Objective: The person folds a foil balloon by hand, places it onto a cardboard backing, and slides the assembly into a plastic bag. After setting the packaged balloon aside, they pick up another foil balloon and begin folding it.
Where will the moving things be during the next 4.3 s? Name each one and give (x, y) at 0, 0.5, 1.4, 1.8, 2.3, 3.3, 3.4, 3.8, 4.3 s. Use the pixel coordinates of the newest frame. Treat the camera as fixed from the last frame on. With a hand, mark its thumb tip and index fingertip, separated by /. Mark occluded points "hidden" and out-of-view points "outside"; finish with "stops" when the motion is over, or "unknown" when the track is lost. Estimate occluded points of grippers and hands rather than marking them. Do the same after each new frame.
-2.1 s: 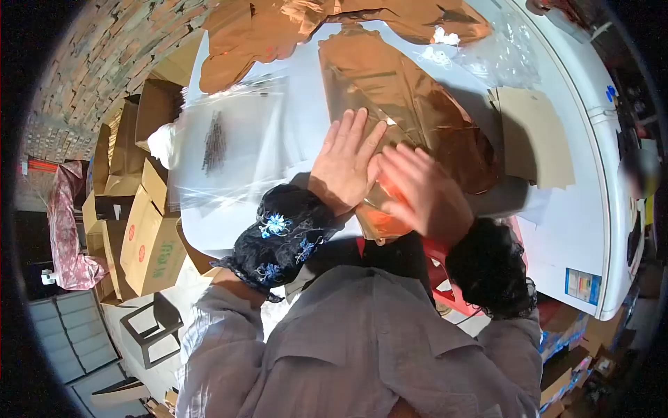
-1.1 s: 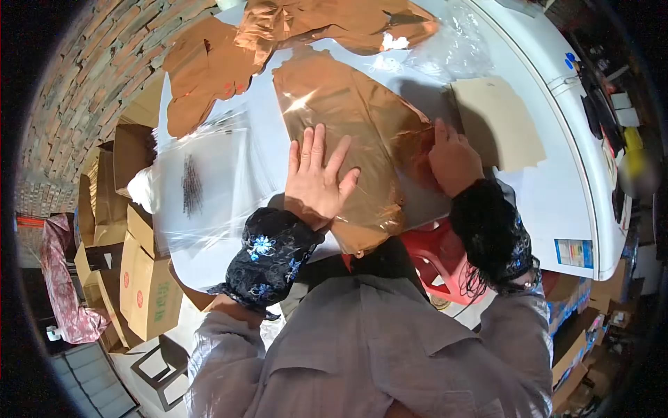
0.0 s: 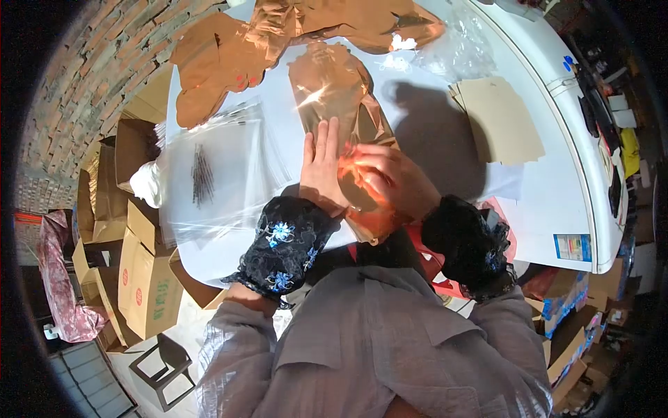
copper foil balloon: (348, 136) (353, 130) (367, 135) (373, 135) (351, 132) (368, 125) (364, 126) (356, 124) (351, 123)
right hand: (370, 174)/(365, 157) (367, 97)/(364, 91) (450, 125)/(446, 117) (457, 151)/(453, 137) (359, 190)/(357, 158) (379, 72)/(403, 88) (359, 78)/(387, 83) (354, 82)/(372, 68) (363, 95)/(371, 75)

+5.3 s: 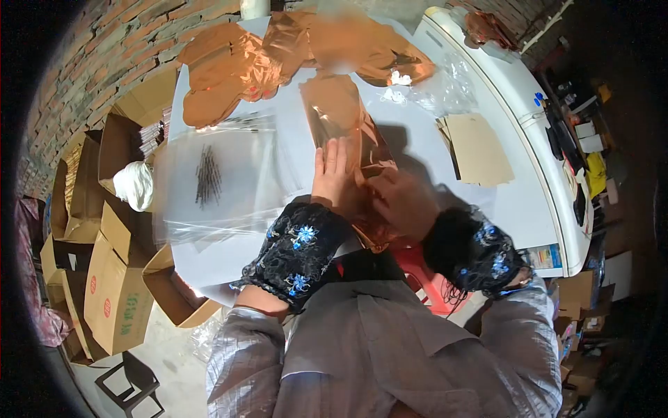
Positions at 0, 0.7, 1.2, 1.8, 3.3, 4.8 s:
copper foil balloon: (355, 152) (369, 163) (362, 169) (362, 164) (361, 148) (358, 147)
left hand: (357, 181)/(353, 149) (359, 178)/(355, 156) (339, 158)/(350, 129) (345, 160)/(349, 137) (348, 109)/(340, 104) (353, 127)/(358, 109)
right hand: (375, 197)/(371, 182) (387, 202)/(381, 189) (387, 202)/(384, 188) (380, 210)/(374, 195) (357, 205)/(347, 175) (358, 204)/(348, 174)

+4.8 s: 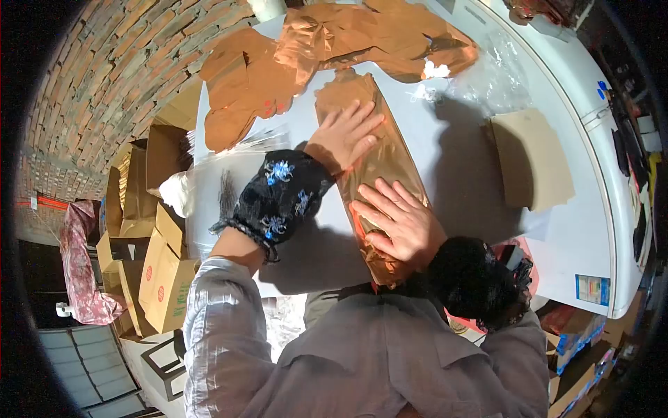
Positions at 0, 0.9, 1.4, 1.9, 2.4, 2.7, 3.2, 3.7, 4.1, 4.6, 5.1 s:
copper foil balloon: (376, 167) (373, 174) (385, 190) (390, 190) (379, 186) (377, 182) (383, 200) (385, 200) (392, 204) (392, 213) (399, 218)
beige cardboard backing card: (532, 158) (532, 158) (532, 158) (530, 153) (534, 152) (557, 122) (354, 140) (355, 143) stops
left hand: (372, 140)/(380, 116) (375, 234)/(371, 190) (375, 237)/(372, 199) (375, 237)/(376, 203) (374, 238)/(372, 203) (377, 241)/(376, 204) (376, 238)/(377, 207) (377, 238)/(376, 205) (379, 244)/(377, 205) (367, 273)/(387, 224) (384, 257)/(391, 220)
right hand: (372, 236)/(359, 203) (374, 237)/(369, 204) (494, 176)/(501, 150) (545, 178)/(564, 173) (558, 184)/(564, 183) (581, 183)/(577, 173) (403, 144)/(407, 146) (395, 147)/(393, 129) (393, 177)/(376, 167) (393, 173)/(374, 163) (392, 174)/(374, 162)

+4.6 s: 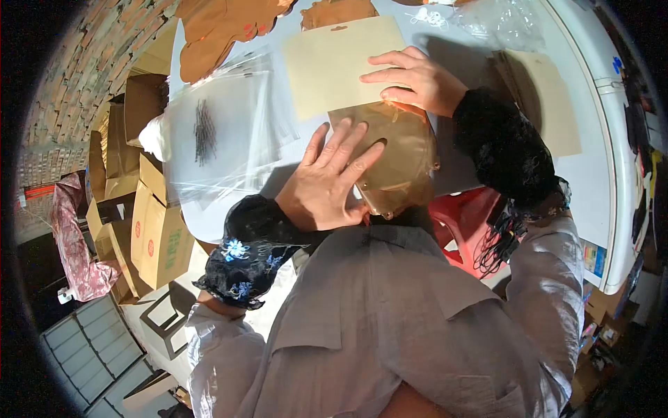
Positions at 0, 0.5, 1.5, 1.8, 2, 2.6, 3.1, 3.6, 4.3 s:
copper foil balloon: (388, 134) (396, 140) (387, 130) (384, 130) (367, 82) (382, 90) (390, 140) (390, 137) (362, 73)
beige cardboard backing card: (344, 67) (346, 65) (346, 61) (346, 62) (343, 54) (344, 59) (350, 68) (347, 69) (306, 61)
left hand: (359, 202)/(382, 145) (379, 185)/(388, 141) (340, 136)/(358, 112) (338, 130)/(346, 110) (338, 109)/(339, 95) (338, 123)/(336, 110) (342, 147)/(349, 128) (346, 136)/(345, 123) (336, 98)/(317, 90)
right hand: (389, 92)/(368, 79) (388, 93)/(368, 79) (395, 86)/(372, 74) (397, 87)/(374, 77) (397, 80)/(382, 69) (398, 82)/(380, 64) (403, 87)/(379, 73) (405, 90)/(383, 78) (407, 62)/(392, 43)

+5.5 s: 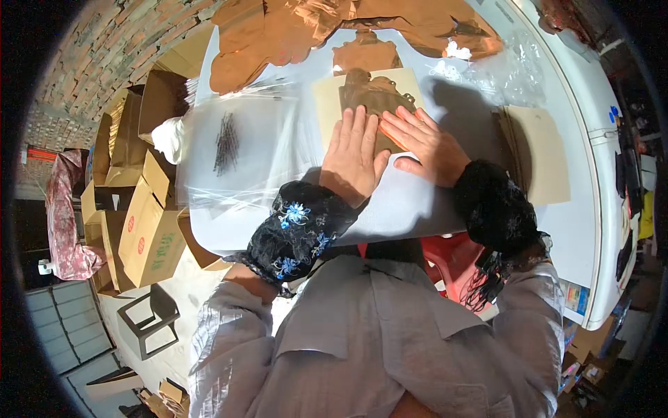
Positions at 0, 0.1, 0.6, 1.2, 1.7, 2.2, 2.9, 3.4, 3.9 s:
copper foil balloon: (376, 107) (376, 105) (386, 111) (386, 109) (385, 125) (367, 67) (366, 65) (372, 61) (385, 70)
beige cardboard backing card: (328, 102) (328, 102) (328, 102) (407, 82) (424, 65) (383, 135) (378, 126) stops
left hand: (385, 154)/(374, 116) (386, 154)/(373, 115) (385, 153)/(372, 116) (385, 153)/(377, 117) (385, 152)/(376, 120) (386, 150)/(389, 123) (357, 178)/(353, 155) (353, 64)/(329, 53) (364, 83)/(365, 79)
right hand: (398, 166)/(387, 123) (398, 166)/(388, 122) (430, 124)/(429, 104) (421, 97)/(421, 102) (477, 90)/(480, 82) (404, 133)/(394, 105) (375, 133)/(366, 107) stops

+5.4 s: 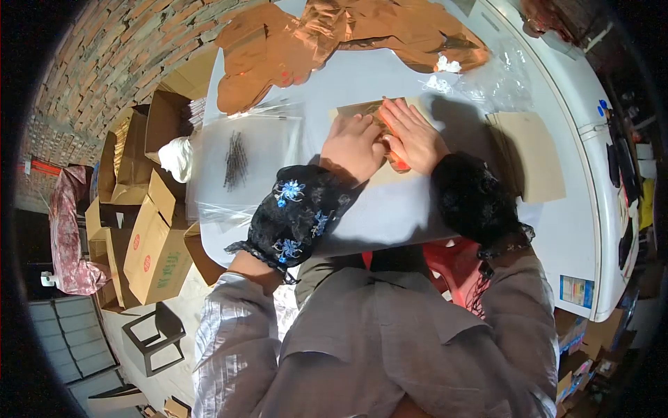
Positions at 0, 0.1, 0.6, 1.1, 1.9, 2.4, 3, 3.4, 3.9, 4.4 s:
copper foil balloon: (380, 123) (390, 129) (379, 125) (386, 129) (388, 128) (390, 133) (386, 129) stops
beige cardboard backing card: (388, 172) (388, 172) (388, 172) (388, 172) (423, 181) (462, 198) (431, 211) stops
left hand: (377, 143)/(379, 123) (386, 130)/(385, 108) (374, 132)/(357, 103) stops
right hand: (391, 139)/(388, 110) (393, 138)/(389, 109) (389, 136)/(387, 106) (407, 124)/(405, 103) (460, 179)/(460, 165) (506, 195)/(509, 198) (398, 161)/(401, 154) (398, 156)/(400, 151) (392, 142)/(396, 136) (393, 168)/(390, 152)

